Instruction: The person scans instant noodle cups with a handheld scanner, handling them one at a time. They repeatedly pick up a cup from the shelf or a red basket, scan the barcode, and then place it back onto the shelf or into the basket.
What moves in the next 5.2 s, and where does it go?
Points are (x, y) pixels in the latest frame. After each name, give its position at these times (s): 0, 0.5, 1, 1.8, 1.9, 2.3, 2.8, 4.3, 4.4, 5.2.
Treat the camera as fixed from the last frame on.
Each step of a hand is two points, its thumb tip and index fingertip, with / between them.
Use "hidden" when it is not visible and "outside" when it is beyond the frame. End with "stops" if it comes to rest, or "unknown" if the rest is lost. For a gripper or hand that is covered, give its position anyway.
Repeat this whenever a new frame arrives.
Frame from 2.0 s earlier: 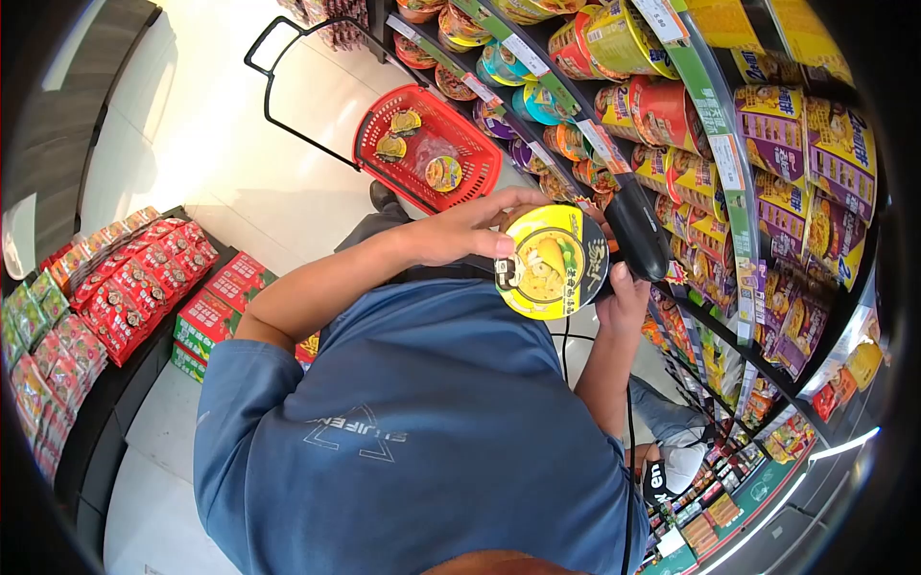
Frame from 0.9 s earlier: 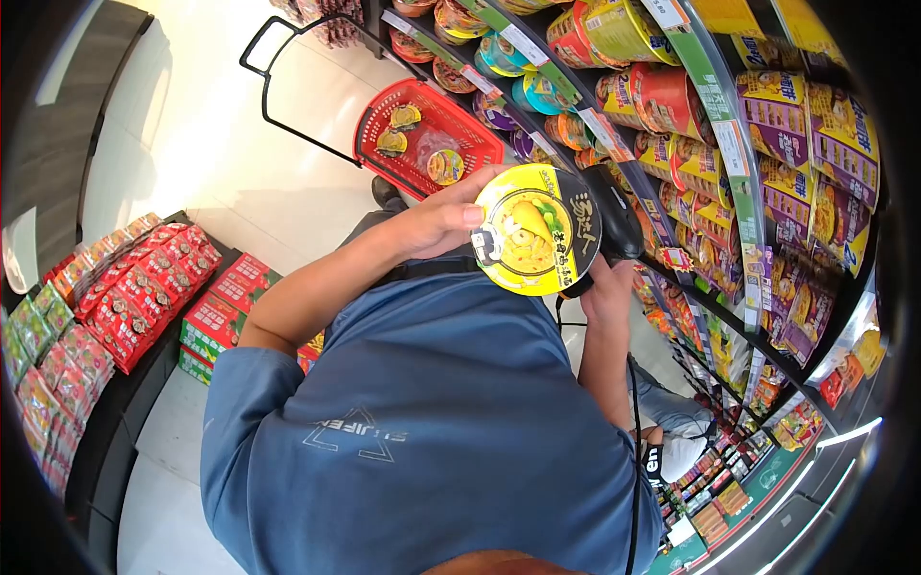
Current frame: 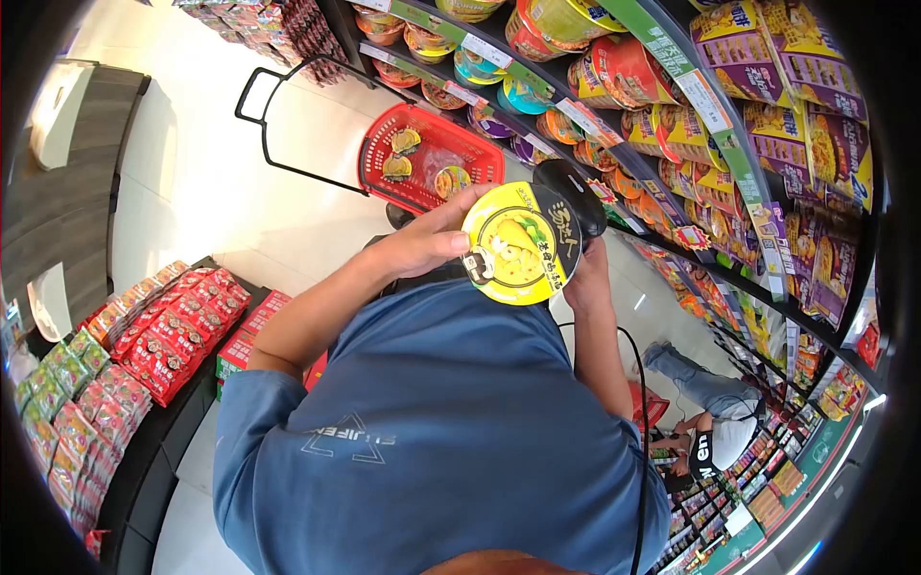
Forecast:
yellow and black instant noodle cup: (521, 243) (528, 244) (504, 239) (495, 241) (496, 241) (496, 229) hidden (496, 247) (493, 248) (486, 228)
black handheld barcode scanner: (574, 197) (577, 193) (580, 192) (588, 195) (589, 195) (589, 184) (568, 187) (583, 196) (588, 197) (561, 188)
left hand: (470, 238)/(507, 192) (474, 245)/(516, 198) (444, 241)/(497, 189) (447, 243)/(485, 192) (445, 247)/(486, 190) (434, 221)/(484, 196) unknown
right hand: (554, 238)/(560, 209) (563, 231)/(564, 205) (565, 224)/(563, 198) (567, 234)/(569, 196) (571, 236)/(570, 197) (570, 217)/(570, 187) (553, 218)/(555, 183) (563, 234)/(564, 198) (574, 236)/(563, 205) (546, 226)/(547, 191)

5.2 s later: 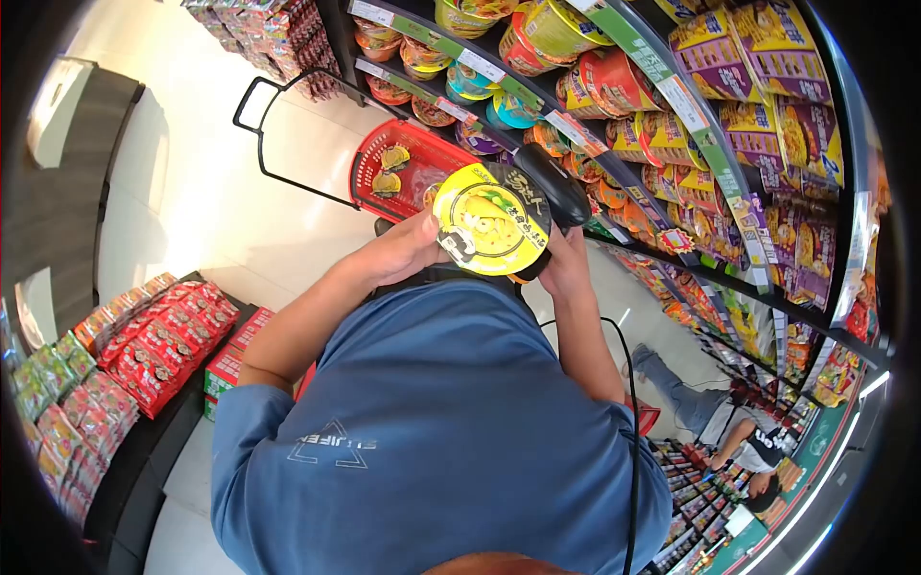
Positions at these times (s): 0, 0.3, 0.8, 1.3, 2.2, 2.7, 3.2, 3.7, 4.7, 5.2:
yellow and black instant noodle cup: (491, 218) (500, 212) (512, 208) (527, 199) (540, 201) (533, 205) stops
black handheld barcode scanner: (555, 185) (561, 185) (573, 184) (586, 177) (591, 187) (588, 189) (585, 190) (583, 192) (587, 191) (590, 188)
left hand: (427, 216)/(480, 198) (441, 203)/(486, 199) (463, 197)/(493, 195) (485, 179)/(506, 181) (496, 178)/(517, 181) (484, 183)/(508, 181) (488, 187)/(513, 189) (482, 192)/(511, 189) (479, 192)/(513, 187) (476, 192)/(508, 182)
right hand: (543, 220)/(542, 189) (548, 216)/(550, 183) (556, 215)/(561, 181) (572, 208)/(576, 173) (577, 216)/(584, 186) unknown

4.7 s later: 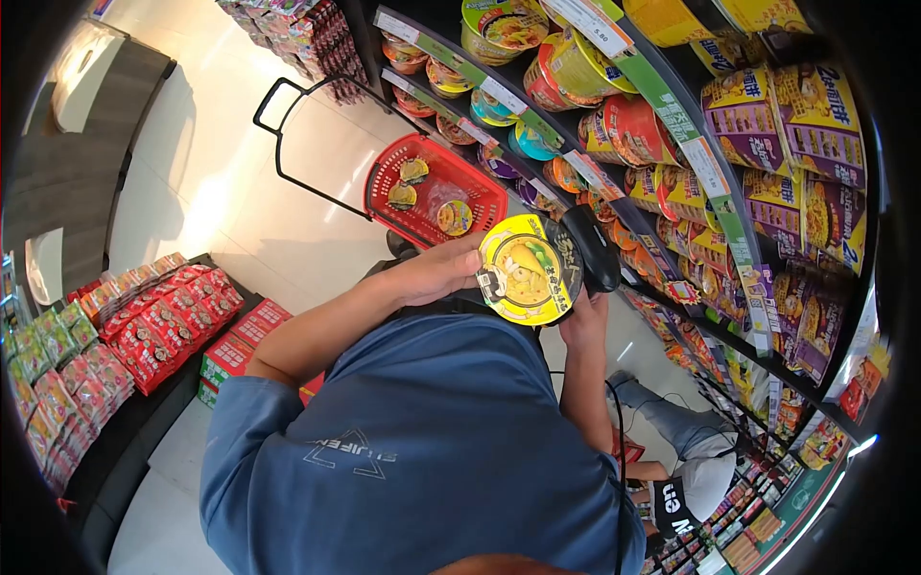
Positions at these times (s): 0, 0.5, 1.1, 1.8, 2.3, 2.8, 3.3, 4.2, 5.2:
yellow and black instant noodle cup: (530, 269) (527, 267) (503, 270) (462, 263) (435, 227) (402, 225) (333, 276) (372, 137) (397, 7)
black handheld barcode scanner: (591, 249) (596, 246) (583, 240) (573, 238) (530, 244) (541, 271) (487, 329) (509, 272) (514, 264)
left hand: (474, 252)/(516, 239) (470, 253)/(511, 233) (449, 263)/(497, 242) (404, 260)/(466, 225) (361, 202)/(447, 215) (329, 191)/(405, 183) (298, 236)/(368, 218) (302, 147)/(365, 116) outside
right hand: (572, 283)/(582, 248) (573, 279)/(585, 246) (561, 275)/(568, 241) (554, 272)/(565, 234) (511, 280)/(525, 225) (506, 319)/(533, 267) (478, 374)/(482, 333) (497, 321)/(496, 279) (498, 311)/(498, 274)

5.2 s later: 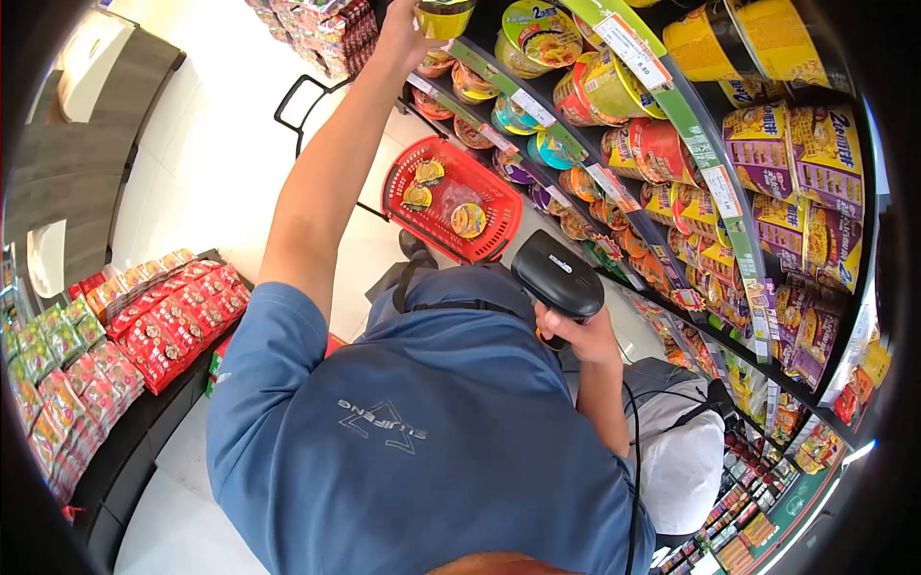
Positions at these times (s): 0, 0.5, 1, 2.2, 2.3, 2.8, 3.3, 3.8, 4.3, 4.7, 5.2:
yellow and black instant noodle cup: (445, 16) outside hidden hidden hidden hidden hidden hidden outside stops
black handheld barcode scanner: (557, 276) (564, 270) (538, 262) (511, 262) (510, 266) (475, 264) (490, 247) (489, 254) (480, 263) (491, 288) (494, 258)
yellow and black instant noodle cup: (416, 197) (416, 197) (416, 197) (416, 197) (416, 197) (416, 197) (422, 197) (419, 195) (358, 167) (317, 204) (298, 199)
left hand: outside outside (432, 11)/(425, 11) (425, 222)/(419, 222) (420, 233)/(412, 233) (426, 195)/(413, 195) (418, 201)/(410, 184) (427, 208)/(408, 182) (359, 188)/(351, 149) (328, 212)/(307, 193) (308, 208)/(279, 188)
right hand: (543, 319)/(540, 285) (551, 307)/(549, 274) (525, 294)/(524, 269) (507, 277)/(522, 268) (503, 279)/(519, 275) (466, 273)/(482, 271) (483, 256)/(498, 253) (481, 265)/(497, 261) (471, 277)/(487, 275) (480, 304)/(499, 300) (484, 274)/(503, 269)

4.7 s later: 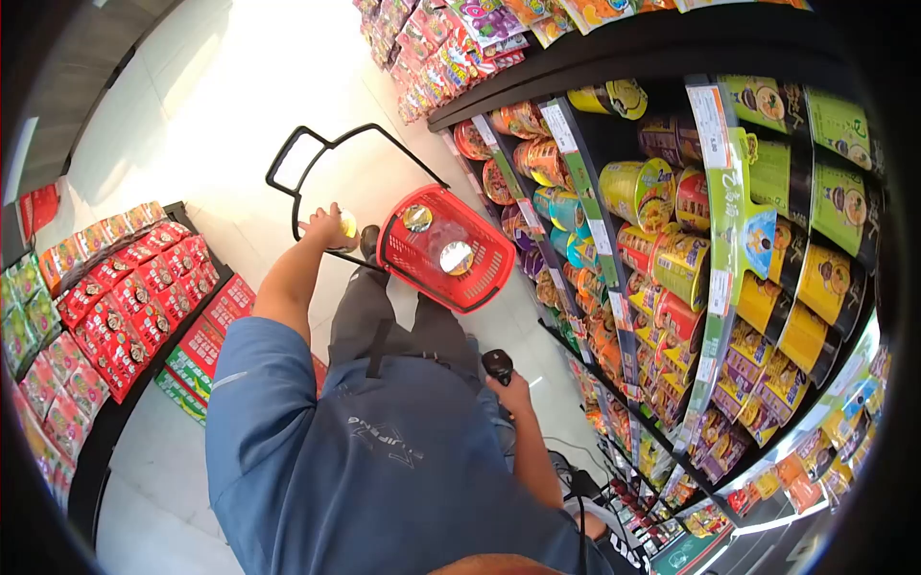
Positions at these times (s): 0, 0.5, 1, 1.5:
black handheld barcode scanner: (498, 365) (515, 346) (531, 288) (622, 285)
yellow and black instant noodle cup: (344, 227) (330, 221) (437, 242) (563, 285)
left hand: (357, 244)/(333, 208) (341, 237)/(309, 198) (417, 253)/(400, 201) (556, 267)/(565, 214)
right hand: (488, 379)/(500, 375) (504, 360)/(517, 355) (522, 309)/(534, 294) (609, 319)/(615, 286)

